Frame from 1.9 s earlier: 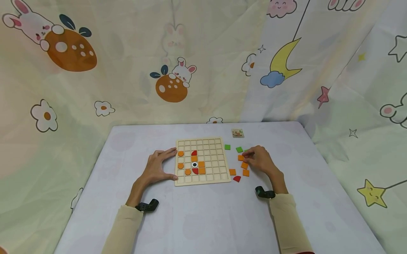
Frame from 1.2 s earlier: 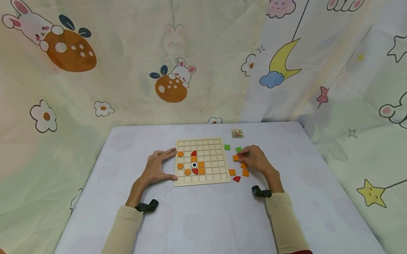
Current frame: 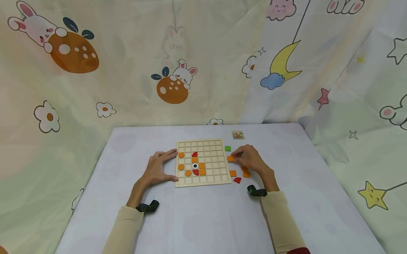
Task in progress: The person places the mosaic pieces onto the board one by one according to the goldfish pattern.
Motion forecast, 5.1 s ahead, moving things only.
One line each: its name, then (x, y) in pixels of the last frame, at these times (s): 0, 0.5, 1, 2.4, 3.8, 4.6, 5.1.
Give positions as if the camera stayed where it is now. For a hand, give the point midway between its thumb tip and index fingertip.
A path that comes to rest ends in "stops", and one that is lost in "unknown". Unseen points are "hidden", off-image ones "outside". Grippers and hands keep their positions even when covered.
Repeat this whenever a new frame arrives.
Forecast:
orange square tile: (231, 159) (227, 158) (224, 159) (213, 159) (204, 159) stops
right hand: (234, 159) (230, 159) (227, 158) (216, 159) (207, 159) stops

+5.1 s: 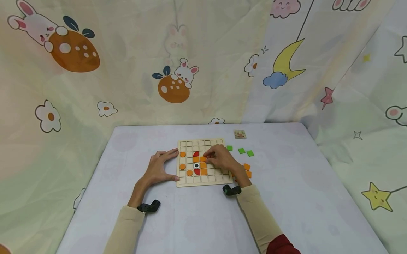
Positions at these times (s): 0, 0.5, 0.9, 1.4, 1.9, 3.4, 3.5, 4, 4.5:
right hand: (205, 160) (205, 159) (211, 158) (223, 159) (233, 162) (250, 167) stops

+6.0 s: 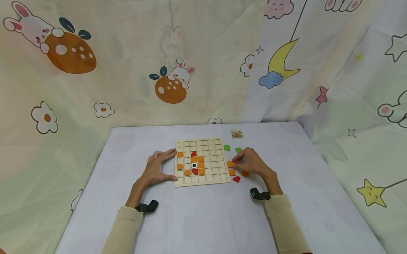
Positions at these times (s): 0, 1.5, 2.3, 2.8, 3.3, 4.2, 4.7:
orange square tile: (231, 164) (218, 169) (211, 170) stops
right hand: (234, 166) (221, 170) (215, 172) (212, 172) (214, 171) (245, 171) (250, 175)

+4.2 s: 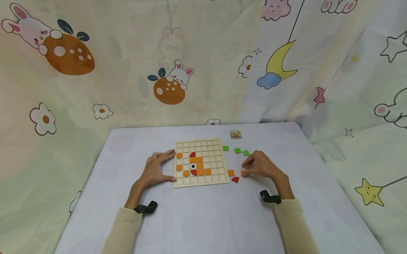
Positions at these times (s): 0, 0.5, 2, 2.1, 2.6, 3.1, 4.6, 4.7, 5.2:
orange square tile: (244, 174) (244, 174) (239, 170) (238, 169) (234, 167) (228, 166) (209, 165) stops
right hand: (244, 172) (249, 176) (244, 171) (242, 171) (238, 169) (231, 168) (212, 166) stops

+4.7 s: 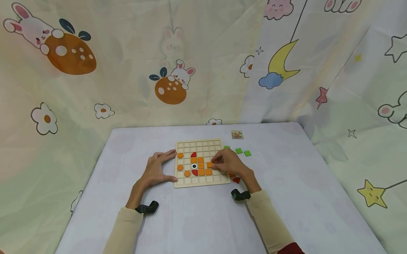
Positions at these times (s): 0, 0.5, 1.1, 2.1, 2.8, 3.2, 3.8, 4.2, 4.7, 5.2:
orange square tile: (232, 176) (232, 176) (232, 176) (233, 174) (232, 173) (232, 171) (232, 170) (232, 169) (231, 167) (227, 165)
right hand: (213, 166) (211, 166) (215, 166) (233, 169) (236, 174) (235, 172) (236, 172) (237, 170) (235, 168) (231, 165)

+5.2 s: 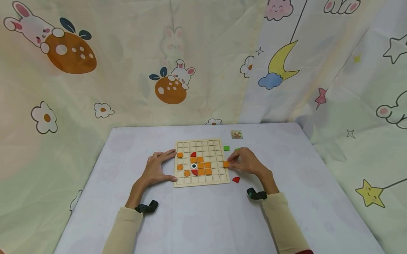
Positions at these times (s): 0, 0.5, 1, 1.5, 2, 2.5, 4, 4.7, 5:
orange square tile: (226, 164) (222, 162) (215, 161) (211, 159) (208, 159) stops
right hand: (231, 165) (226, 163) (219, 161) (214, 160) (212, 160) (210, 160) (238, 179) stops

